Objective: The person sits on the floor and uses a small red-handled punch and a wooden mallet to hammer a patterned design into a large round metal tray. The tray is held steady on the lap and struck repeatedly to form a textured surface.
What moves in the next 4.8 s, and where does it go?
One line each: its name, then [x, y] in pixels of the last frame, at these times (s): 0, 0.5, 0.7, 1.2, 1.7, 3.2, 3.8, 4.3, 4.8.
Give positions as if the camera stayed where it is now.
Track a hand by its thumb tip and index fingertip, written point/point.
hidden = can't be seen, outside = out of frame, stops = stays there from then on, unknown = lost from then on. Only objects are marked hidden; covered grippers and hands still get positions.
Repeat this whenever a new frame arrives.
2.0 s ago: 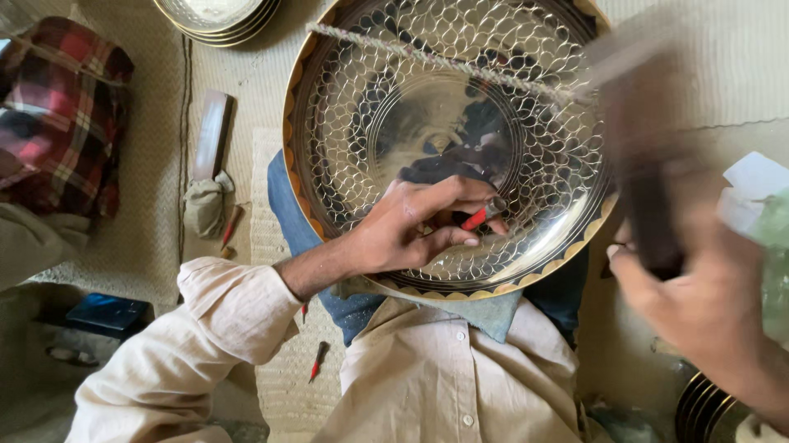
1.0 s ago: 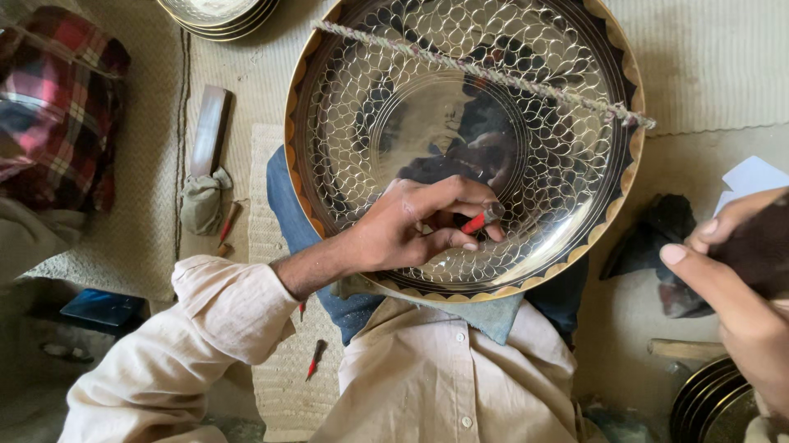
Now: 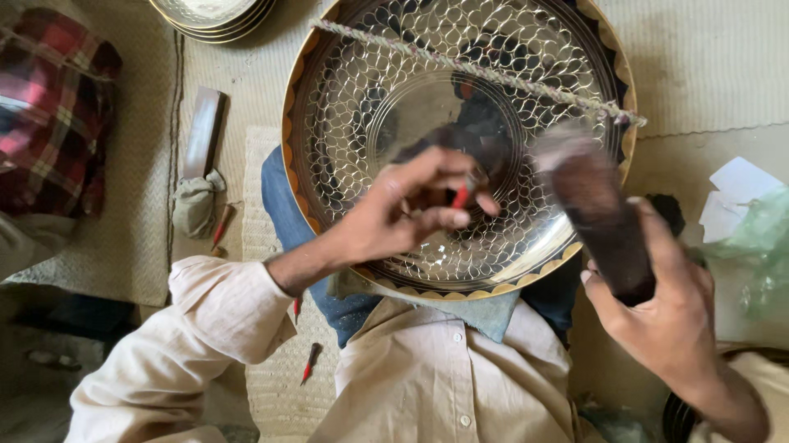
small red-handled punch: [465, 193] [470, 196] [471, 198] [473, 213] [469, 200] stops
dark wooden mallet: [598, 215] [674, 235] [714, 280] [580, 231] [574, 210] [597, 183] [620, 168] [568, 203] [596, 178]
left hand: [465, 212]/[488, 176] [460, 219]/[484, 173] [462, 220]/[486, 177] [459, 231]/[494, 192] [463, 215]/[489, 182] [465, 221]/[492, 184] [467, 220]/[491, 184] [470, 223]/[481, 194] [465, 223]/[490, 182]
right hand: [598, 275]/[649, 204] [571, 278]/[628, 256] [615, 282]/[684, 269] [625, 280]/[639, 239] [603, 270]/[633, 199] [626, 261]/[619, 175] [628, 253]/[643, 160] [626, 258]/[642, 162] [616, 254]/[630, 159]

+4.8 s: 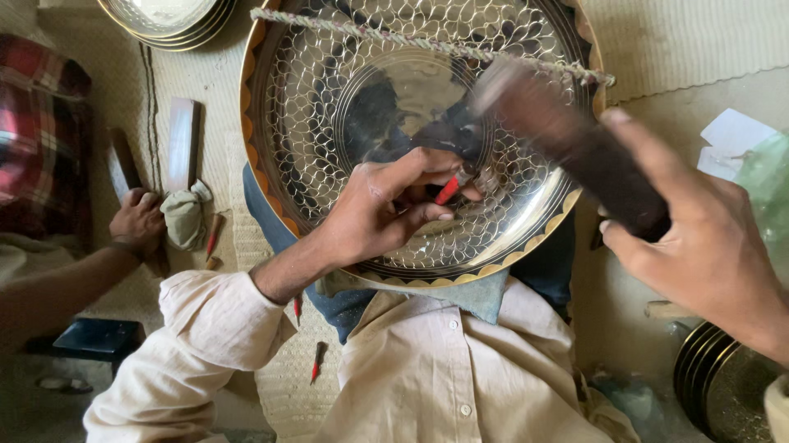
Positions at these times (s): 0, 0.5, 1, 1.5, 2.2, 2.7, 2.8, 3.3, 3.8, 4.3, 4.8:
dark wooden mallet: [574, 148] [595, 122] [537, 170] [570, 147] [617, 114] [546, 154] [555, 156] [583, 128] [545, 167] [558, 154] [539, 174]
right hand: [603, 224]/[607, 124] [610, 216]/[608, 124] [605, 220]/[601, 127] [604, 219]/[601, 122] [611, 213]/[635, 105] [612, 211]/[579, 132] [604, 214]/[588, 119] [602, 222]/[608, 114] [616, 205]/[608, 119] [608, 215]/[595, 124] [621, 212]/[604, 132]

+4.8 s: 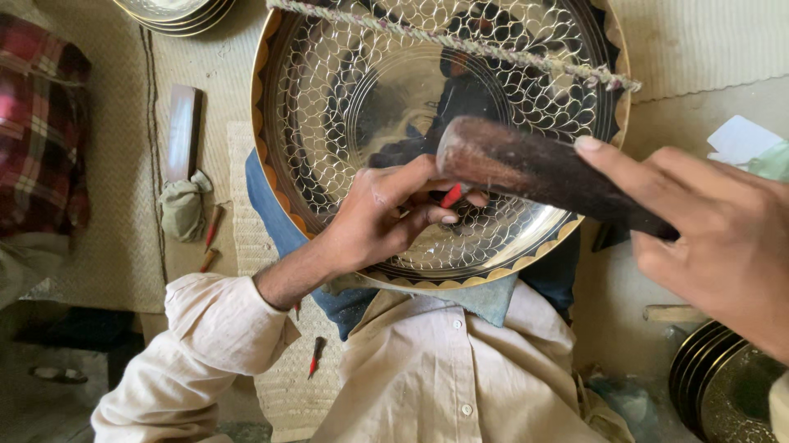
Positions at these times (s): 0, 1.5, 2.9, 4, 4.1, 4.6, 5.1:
dark wooden mallet: [552, 175] [557, 183] [565, 196] [746, 266] [751, 278] [565, 176] [657, 140]
left hand: [449, 214]/[472, 175] [437, 216]/[475, 181] [439, 197]/[467, 181] [448, 204]/[475, 158] stops
right hand: [634, 216]/[624, 134] [625, 230]/[628, 132] [613, 243]/[625, 171] [669, 253]/[704, 239] [684, 250]/[713, 250] [625, 235]/[655, 147] [618, 232]/[684, 140]

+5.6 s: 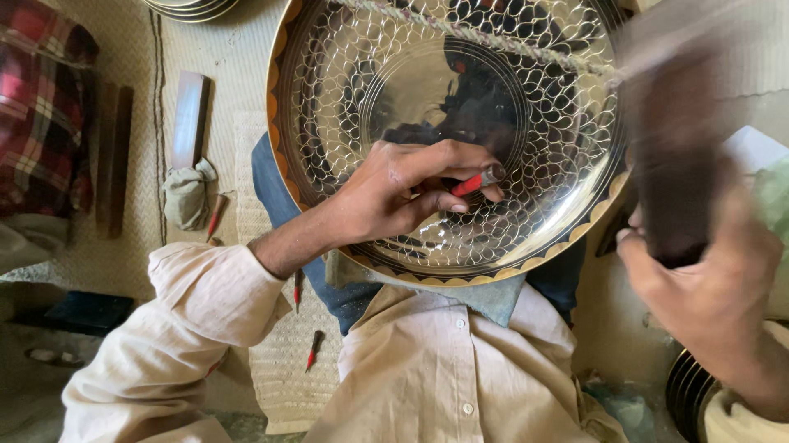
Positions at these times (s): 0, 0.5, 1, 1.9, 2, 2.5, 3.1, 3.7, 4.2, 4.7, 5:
small red-handled punch: [475, 182] [469, 188] [467, 187] [474, 190] [468, 192] [472, 189] [473, 189] [453, 174] [464, 218] stops
dark wooden mallet: [678, 138] [558, 185] [566, 187] [630, 168] [564, 195] [577, 189] [651, 156] [709, 285] [658, 241] [599, 258] [706, 252]
left hand: [452, 195]/[490, 158] [451, 198]/[488, 160] [456, 202]/[490, 175] [460, 207]/[485, 175] [459, 209]/[483, 174] [459, 207]/[496, 167] [457, 208]/[491, 168] [447, 203]/[469, 155] [455, 252]/[482, 198] [449, 253]/[479, 207] [457, 249]/[487, 201]
right hand: [623, 237]/[655, 161] [620, 240]/[648, 167] [622, 240]/[663, 168] [607, 246]/[666, 160] [610, 248]/[636, 168] [623, 250]/[657, 180] [619, 247]/[635, 170] [597, 265]/[688, 246] [598, 318]/[626, 271] [589, 327]/[604, 263] [631, 331]/[673, 258]

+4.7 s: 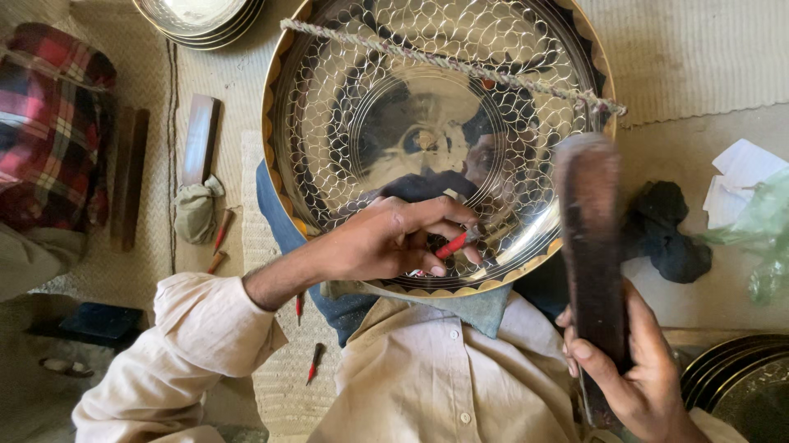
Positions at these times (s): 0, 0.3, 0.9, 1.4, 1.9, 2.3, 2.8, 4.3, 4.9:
dark wooden mallet: [593, 273] [691, 271] [564, 244] [514, 250] [519, 258] [606, 256] [529, 257] [554, 281] [635, 278]
left hand: [442, 270]/[470, 225] [448, 267]/[476, 220] [449, 269]/[480, 225] [440, 269]/[470, 231] [429, 264]/[477, 231] [428, 263]/[473, 227] [432, 270]/[476, 232] [444, 276]/[476, 236] [459, 265]/[483, 213]
right hand: [584, 342]/[599, 278] [618, 349]/[660, 276] [560, 338]/[587, 256] [556, 341]/[586, 259] [560, 333]/[579, 275] [578, 336]/[612, 263] [551, 346]/[594, 263] [570, 357]/[607, 283] [586, 359]/[643, 280]

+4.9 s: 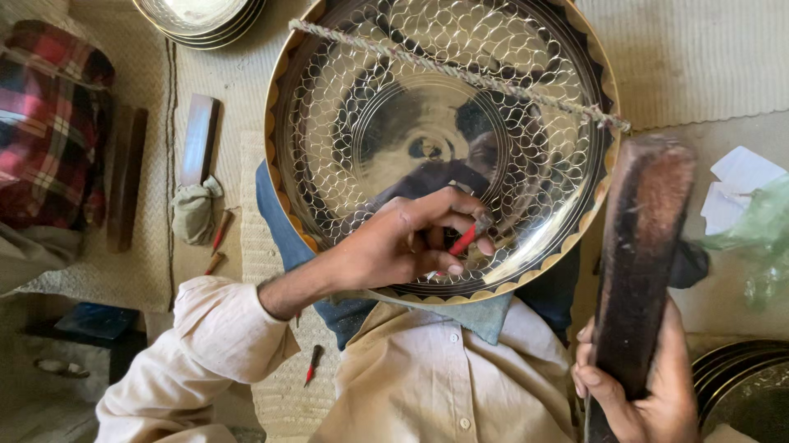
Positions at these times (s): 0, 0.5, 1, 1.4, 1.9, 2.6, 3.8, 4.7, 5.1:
dark wooden mallet: [636, 283] [672, 265] [555, 257] [551, 249] [539, 259] [544, 264] [566, 264] [556, 263] [685, 302]
left hand: [462, 268]/[487, 216] [468, 272]/[490, 217] [464, 266]/[493, 226] [466, 270]/[489, 225] [462, 274]/[486, 235] [459, 270]/[492, 227] [457, 273]/[492, 232] [455, 265]/[483, 227] [460, 256]/[482, 198]
right hand: [586, 362]/[644, 284] [611, 358]/[675, 276] [605, 353]/[638, 267] [586, 340]/[614, 257] [591, 346]/[621, 261] [584, 347]/[625, 266] [602, 347]/[637, 268] [587, 349]/[614, 263] [566, 299]/[636, 258]

